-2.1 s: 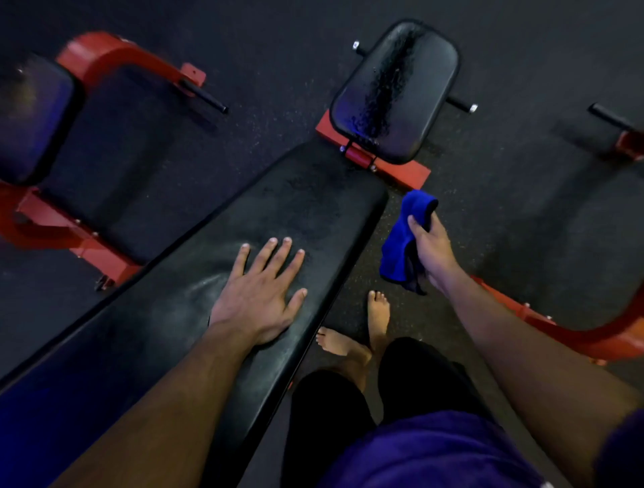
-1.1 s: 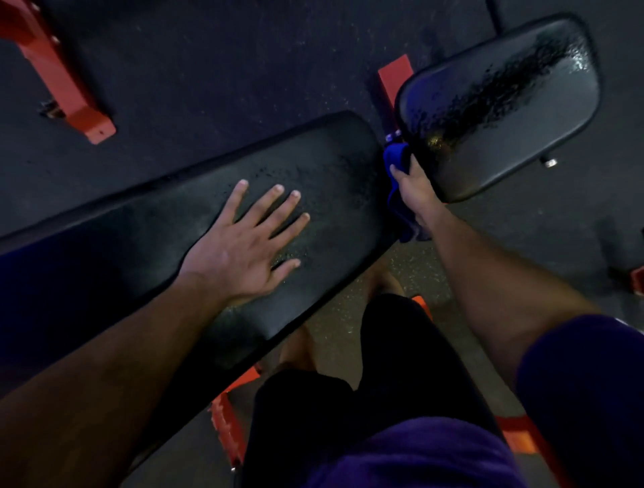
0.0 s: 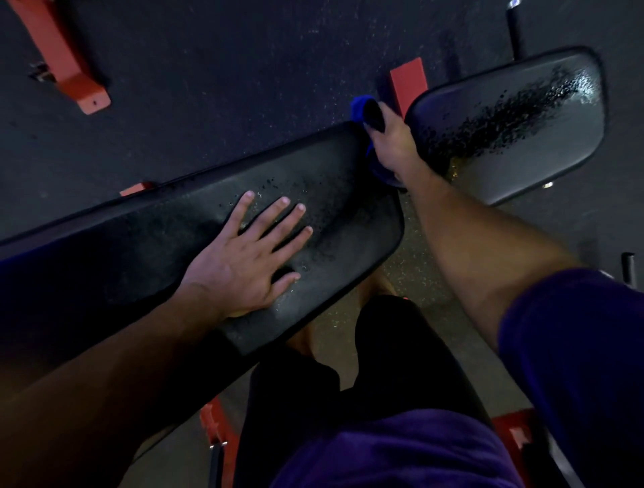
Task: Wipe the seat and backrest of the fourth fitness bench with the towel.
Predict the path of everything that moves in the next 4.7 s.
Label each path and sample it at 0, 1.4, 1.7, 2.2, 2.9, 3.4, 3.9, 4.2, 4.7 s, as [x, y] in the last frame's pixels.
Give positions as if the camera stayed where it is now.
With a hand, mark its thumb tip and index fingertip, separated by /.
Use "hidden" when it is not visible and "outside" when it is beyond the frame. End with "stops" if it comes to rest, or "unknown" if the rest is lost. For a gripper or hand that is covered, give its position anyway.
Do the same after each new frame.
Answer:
blue towel: [371, 136] [340, 125] [330, 121] [325, 114] [162, 163] [226, 143] [128, 188] [109, 183] outside
left hand: [297, 272]/[304, 222] [294, 272]/[300, 222] [294, 270]/[299, 220] [293, 273]/[299, 224] [202, 311]/[208, 255] [202, 308]/[207, 251] [200, 310]/[209, 255] [200, 309]/[208, 255] [98, 426]/[99, 361]
right hand: [367, 129]/[368, 113] [325, 123]/[329, 115] [306, 137]/[300, 114] [324, 110]/[309, 91] [132, 185]/[126, 154] [207, 157]/[206, 148] [121, 182]/[113, 166] [106, 189]/[87, 168] outside

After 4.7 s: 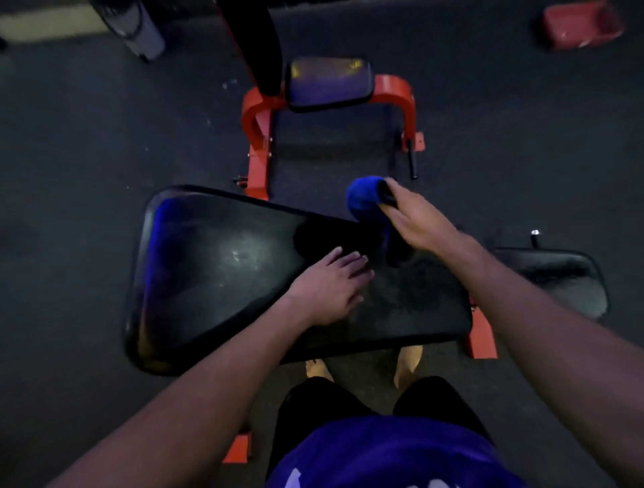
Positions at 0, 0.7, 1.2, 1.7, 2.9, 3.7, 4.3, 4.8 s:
blue towel: [374, 206] [386, 319] [352, 246] [379, 314] [397, 315] [399, 330] [399, 262] [440, 265]
left hand: [357, 297]/[365, 269] [285, 298]/[298, 261] [291, 301]/[302, 261] [291, 299]/[303, 260] [352, 288]/[365, 261] [353, 288]/[367, 260] [367, 263]/[369, 240] [365, 258]/[371, 236]
right hand: [384, 208]/[377, 192] [382, 339]/[391, 308] [324, 253]/[335, 226] [362, 343]/[361, 307] [374, 305]/[388, 289] [383, 325]/[398, 305] [372, 264]/[386, 238] [414, 255]/[428, 246]

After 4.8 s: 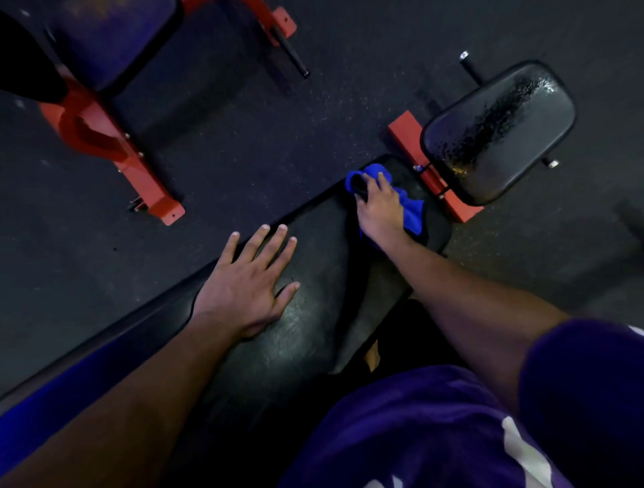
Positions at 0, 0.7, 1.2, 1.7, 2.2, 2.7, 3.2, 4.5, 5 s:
blue towel: [384, 199] [365, 208] [440, 272] [434, 220] [426, 241] [394, 186] [408, 175] [497, 210] [558, 100]
left hand: [296, 282]/[288, 239] [297, 282]/[286, 240] [341, 261]/[332, 219] [372, 253]/[369, 217] [368, 255]/[365, 220] [367, 254]/[364, 219] [368, 254]/[364, 218] [425, 194]/[423, 173] [432, 186]/[427, 167]
right hand: [352, 207]/[360, 183] [345, 222]/[344, 189] [421, 279]/[417, 243] [435, 215]/[441, 206] [414, 250]/[420, 220] [370, 197]/[370, 172] [385, 185]/[389, 163] [486, 218]/[495, 185] [551, 121]/[555, 81]

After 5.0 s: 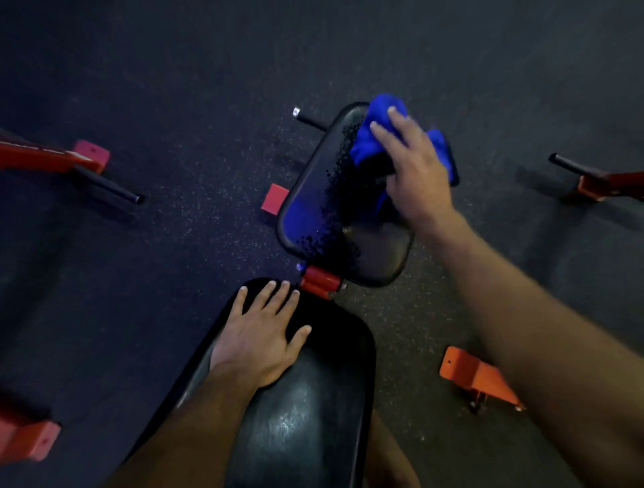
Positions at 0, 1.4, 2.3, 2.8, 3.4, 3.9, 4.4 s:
blue towel: [397, 146] [358, 250] [319, 115] [326, 111] [286, 186] [348, 100] [298, 199]
left hand: [306, 323]/[296, 283] [305, 318]/[293, 285] [302, 324]/[288, 296] [302, 323]/[287, 296] [301, 323]/[286, 297] [303, 321]/[289, 292] [303, 318]/[291, 288]
right hand: [404, 171]/[381, 125] [342, 285]/[324, 261] [296, 169]/[299, 167] [307, 159]/[310, 148] [279, 243]/[273, 229] [317, 126]/[327, 117] [279, 230]/[268, 223]

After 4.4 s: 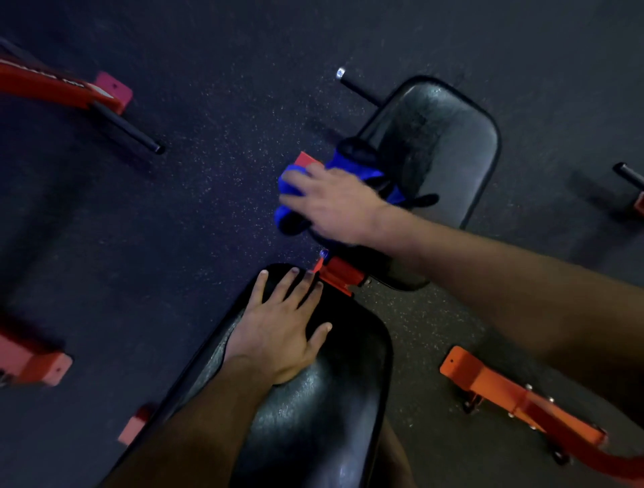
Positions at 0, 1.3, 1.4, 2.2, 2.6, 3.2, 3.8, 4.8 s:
blue towel: [337, 186] [430, 300] [425, 315] [474, 204] [429, 271] [485, 182] [479, 185] [502, 170]
left hand: [326, 321]/[315, 283] [329, 322]/[320, 280] [329, 322]/[320, 280] [334, 326]/[324, 281] [335, 325]/[326, 278] [332, 325]/[318, 288] [334, 321]/[326, 280] [363, 208]/[381, 165]
right hand: [312, 218]/[299, 209] [418, 321]/[394, 305] [428, 333]/[419, 303] [490, 177]/[493, 175] [439, 250]/[468, 232] [494, 148]/[499, 141] [491, 163]/[505, 149] [510, 169]/[507, 139]

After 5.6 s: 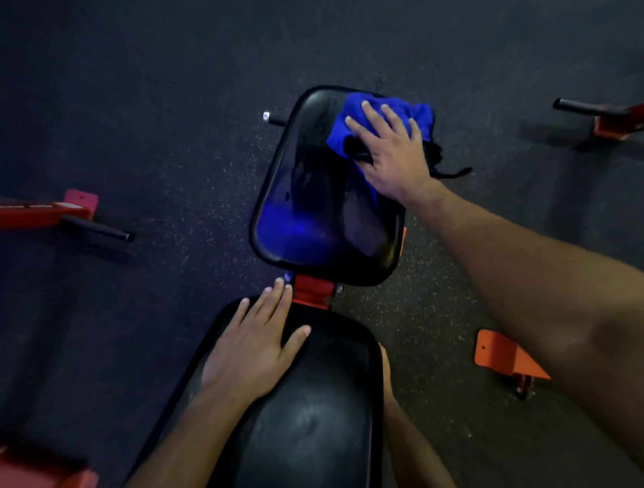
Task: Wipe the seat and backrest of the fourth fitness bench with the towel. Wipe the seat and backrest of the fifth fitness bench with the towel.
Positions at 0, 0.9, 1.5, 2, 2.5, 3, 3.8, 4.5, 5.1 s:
blue towel: [382, 131] [387, 156] [334, 130] [303, 230] [331, 144] [328, 331] hidden hidden hidden
left hand: [305, 325]/[285, 277] [302, 319]/[290, 281] [272, 390]/[260, 337] [261, 391]/[254, 344] [258, 387]/[252, 338] [259, 397]/[252, 344] unknown
right hand: [359, 174]/[352, 132] [375, 189]/[367, 139] [345, 164]/[320, 120] [306, 273]/[267, 258] [321, 174]/[291, 136] [345, 332]/[281, 310] unknown

